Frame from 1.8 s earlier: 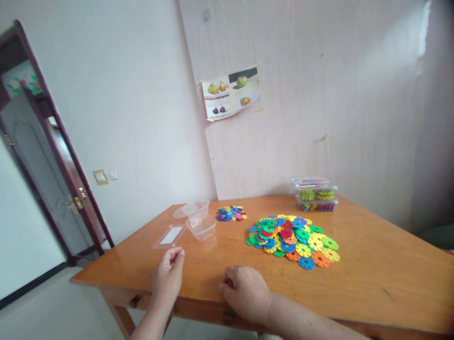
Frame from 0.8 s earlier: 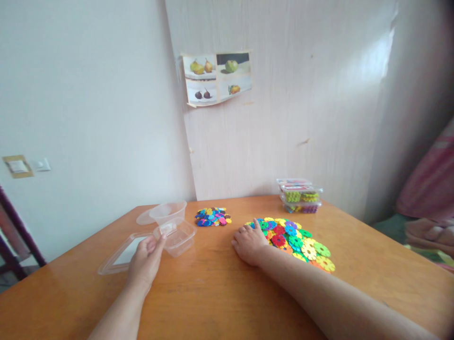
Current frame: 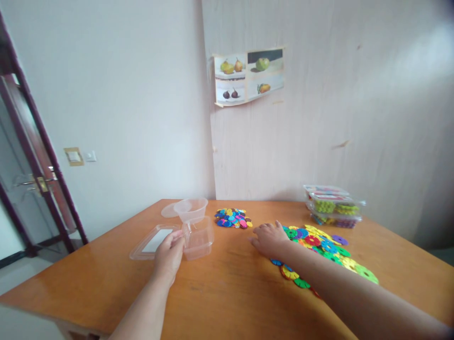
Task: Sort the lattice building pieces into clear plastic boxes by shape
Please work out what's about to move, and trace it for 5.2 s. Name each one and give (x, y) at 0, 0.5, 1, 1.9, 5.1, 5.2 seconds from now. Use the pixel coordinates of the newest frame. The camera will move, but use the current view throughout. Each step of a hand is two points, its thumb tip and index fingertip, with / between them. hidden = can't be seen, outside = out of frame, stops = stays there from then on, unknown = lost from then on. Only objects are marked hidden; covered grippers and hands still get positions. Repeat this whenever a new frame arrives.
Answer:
clear rectangular plastic box: (197, 240) (195, 240) (195, 241) (191, 243) stops
pile of small multicolored gear discs: (233, 219) (231, 219) (231, 221) (227, 235) (234, 254) (234, 254)
left hand: (184, 238)/(184, 232) (181, 237)/(184, 234) (177, 237)/(181, 235) (172, 231)/(179, 236) stops
right hand: (250, 238)/(255, 236) (231, 210)/(236, 211) (224, 214)/(232, 211) (221, 232)/(229, 229) (207, 238)/(204, 236) (209, 239)/(205, 237)

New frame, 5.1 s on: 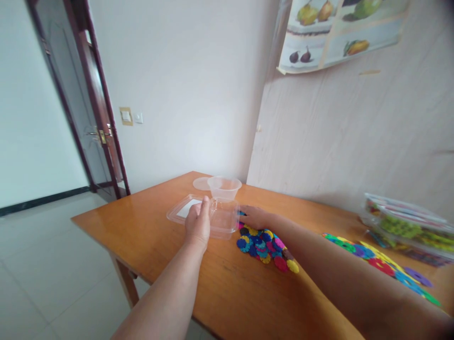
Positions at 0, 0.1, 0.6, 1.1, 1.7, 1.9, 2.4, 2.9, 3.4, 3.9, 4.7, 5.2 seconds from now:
right hand: (237, 219)/(233, 215) (239, 221)/(234, 217) (247, 233)/(242, 227) (285, 303)/(287, 312) (292, 328)/(295, 323) (294, 327)/(295, 322) (295, 327)/(297, 326) (296, 328)/(301, 330) (297, 326)/(302, 330) (298, 325)/(306, 333) stops

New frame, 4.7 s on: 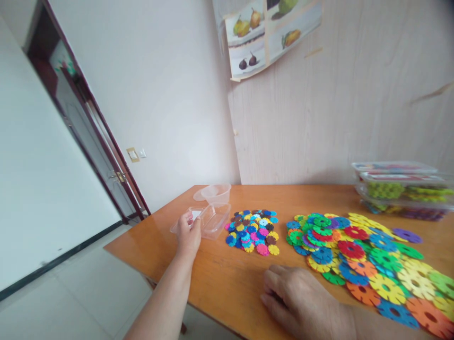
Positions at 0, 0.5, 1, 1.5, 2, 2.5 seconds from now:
left hand: (198, 218)/(192, 213) (202, 220)/(194, 214) (213, 221)/(200, 211) (217, 223)/(203, 212) stops

